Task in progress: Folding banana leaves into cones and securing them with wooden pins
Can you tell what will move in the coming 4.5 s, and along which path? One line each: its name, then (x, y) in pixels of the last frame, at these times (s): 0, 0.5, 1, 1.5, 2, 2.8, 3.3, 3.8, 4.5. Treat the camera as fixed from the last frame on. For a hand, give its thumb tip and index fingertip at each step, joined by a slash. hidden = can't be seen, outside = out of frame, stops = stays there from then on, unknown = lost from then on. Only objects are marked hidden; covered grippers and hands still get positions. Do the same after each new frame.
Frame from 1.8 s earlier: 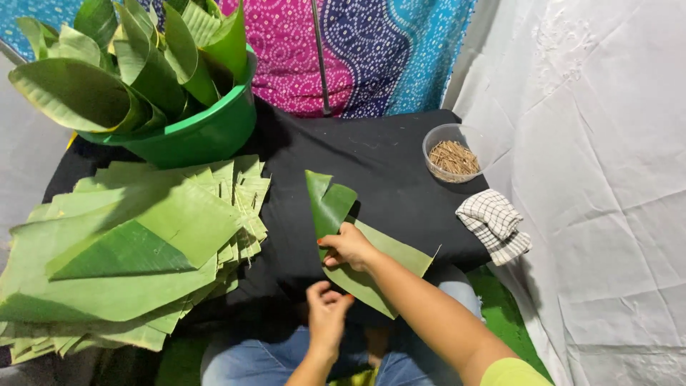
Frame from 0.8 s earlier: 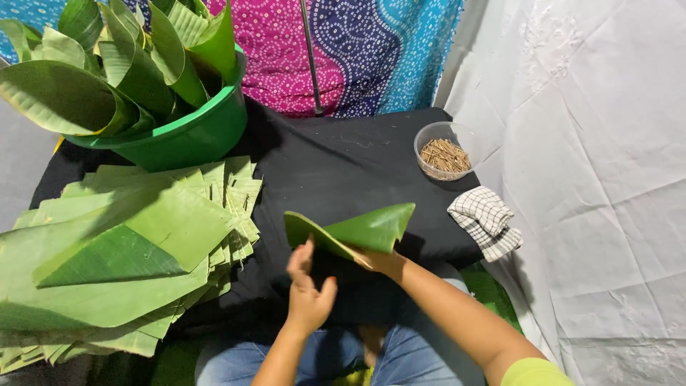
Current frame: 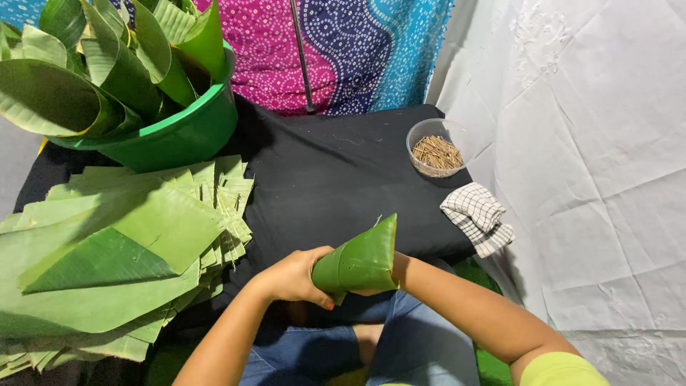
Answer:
banana leaf piece with a loose fiber: (356, 263) (350, 249) (343, 232) (363, 205) (368, 199) (359, 182) (362, 179) stops
small wooden pin: hidden hidden hidden hidden hidden hidden hidden (429, 169) (384, 202)
left hand: (333, 312)/(343, 265) (327, 301)/(344, 275) (336, 273)/(356, 251) (349, 241)/(357, 226) (350, 227)/(368, 219) (357, 208)/(364, 197) (357, 205)/(370, 196) (358, 205)/(372, 200) (359, 204)/(363, 197)
right hand: (343, 263)/(351, 258) (347, 285)/(358, 277) (339, 275)/(346, 268) (353, 238)/(366, 237) (388, 224)/(386, 214) (430, 158)/(425, 160) (431, 159)/(430, 161) (433, 170)/(428, 164) (387, 205)/(391, 208)

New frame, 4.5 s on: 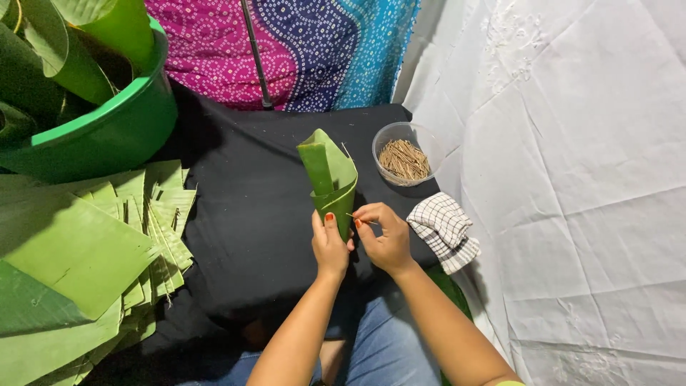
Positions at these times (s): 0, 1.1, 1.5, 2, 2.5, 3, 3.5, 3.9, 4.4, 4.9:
banana leaf piece with a loose fiber: (332, 184) (341, 185) (341, 189) (340, 189) (347, 186) (343, 185) (317, 252) (261, 254) (99, 186) outside
left hand: (325, 214)/(331, 204) (333, 220)/(331, 200) (333, 219)/(339, 200) (331, 220)/(341, 203) (337, 222)/(347, 205) (364, 230)/(352, 221) (325, 231)/(325, 220) (279, 240)/(277, 227) (173, 228)/(107, 178) outside
right hand: (356, 219)/(360, 222) (364, 212)/(359, 209) (362, 213)/(359, 210) (358, 212)/(355, 210) (352, 214)/(351, 216) (341, 228)/(353, 191) (312, 265)/(317, 215) (266, 279)/(267, 219) (152, 224)/(180, 137) (45, 35)/outside

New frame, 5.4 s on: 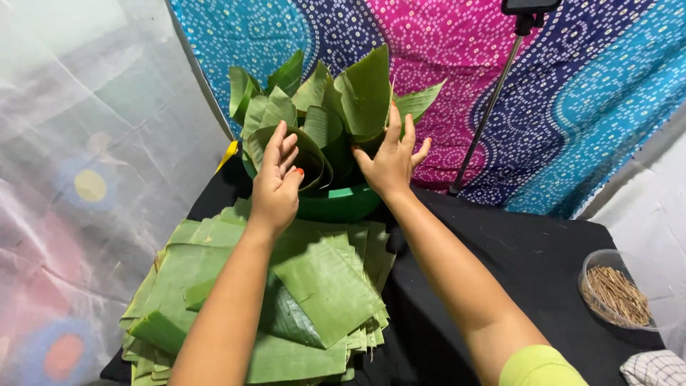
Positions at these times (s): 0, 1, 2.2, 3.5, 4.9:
banana leaf piece with a loose fiber: (366, 99) (379, 128) stops
banana leaf piece with a glossy dark side: (305, 292) (294, 294) (439, 311) (497, 331) (497, 331)
white checkered cloth: (654, 370) (654, 370) (654, 370) (437, 333) (476, 281)
left hand: (299, 172)/(284, 123) (244, 307)/(243, 271) (383, 358)/(372, 317) (426, 366)/(414, 346) (429, 370)/(418, 343)
right hand: (355, 149)/(393, 106) (337, 274)/(349, 238) (519, 311)/(517, 316) (441, 356)/(426, 335) (486, 303)/(474, 280)

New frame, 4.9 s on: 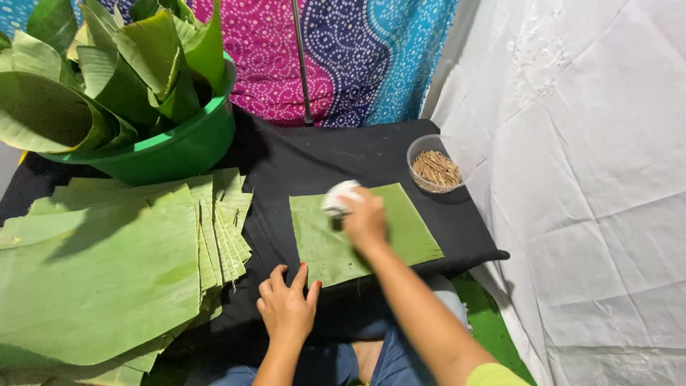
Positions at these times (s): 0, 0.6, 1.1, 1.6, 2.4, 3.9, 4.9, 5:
banana leaf piece with a glossy dark side: (362, 234) (362, 234) (362, 234) (359, 238) (346, 263) (346, 229) stops
white checkered cloth: (341, 199) (375, 187) (368, 227) (432, 218) (459, 231) (310, 252) (294, 223) (326, 197)
left hand: (317, 285)/(303, 268) (315, 284)/(301, 268) (314, 284)/(301, 269) (310, 292)/(310, 286) (261, 269)/(262, 265) (294, 287)/(294, 275) stops
right hand: (354, 215)/(342, 199) (382, 199)/(374, 186) (383, 246)/(365, 228) (450, 245)/(426, 214) (418, 265)/(414, 256) (326, 254)/(308, 246) (297, 237)/(284, 226) (323, 200)/(319, 191)

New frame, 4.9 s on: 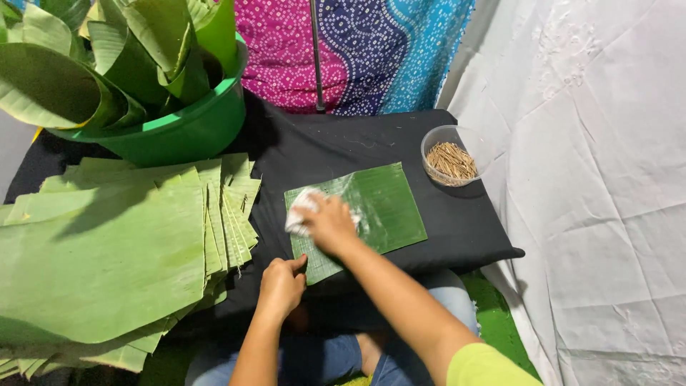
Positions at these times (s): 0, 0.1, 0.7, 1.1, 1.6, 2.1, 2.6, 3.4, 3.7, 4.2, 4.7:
banana leaf piece with a glossy dark side: (356, 220) (356, 217) (357, 218) (354, 222) (351, 227) (349, 260) (352, 236) (347, 219) (352, 216) (352, 218) (361, 227)
white checkered cloth: (305, 211) (339, 187) (309, 235) (441, 214) (475, 233) stops
left hand: (299, 278)/(303, 260) (300, 277)/(303, 260) (300, 277)/(302, 261) (301, 277)/(301, 261) (307, 291)/(314, 281) (259, 286)/(267, 274) (266, 204)/(273, 197) (309, 271)/(287, 246) (327, 287)/(318, 276) (316, 274)/(294, 266) (349, 273)/(328, 242)
right hand: (308, 226)/(295, 214) (336, 190)/(332, 181) (305, 246)/(295, 237) (441, 225)/(433, 214) (433, 265)/(408, 231) (423, 265)/(415, 256) (430, 214)/(428, 218) (386, 221)/(378, 208) (382, 232)/(374, 224) (382, 234)/(373, 228) (356, 236)/(353, 248)

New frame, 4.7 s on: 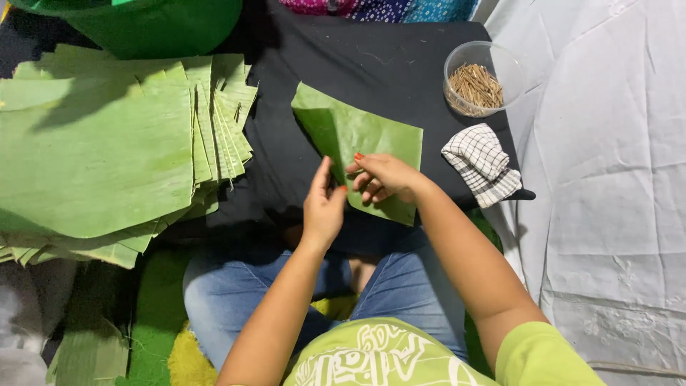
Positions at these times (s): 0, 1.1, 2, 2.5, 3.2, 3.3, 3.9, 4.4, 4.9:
banana leaf piece with a glossy dark side: (362, 148) (364, 140) (375, 174) (377, 187) (359, 149) (366, 146) (402, 127) (414, 109) (393, 88)
left hand: (343, 191)/(325, 158) (350, 193)/(366, 180) (335, 180)/(331, 161) (329, 221)/(333, 206) (339, 241)/(335, 226) (351, 243)/(354, 224) (388, 201)/(380, 177) (390, 167)/(399, 158) (391, 132)/(398, 124)
right hand: (356, 155)/(351, 169) (372, 140)/(376, 136) (373, 191)/(367, 178) (382, 174)/(373, 163) (390, 192)/(421, 119) (376, 224)/(388, 146) (369, 194)/(375, 152) (410, 173)/(419, 144) (488, 99)/(487, 87)

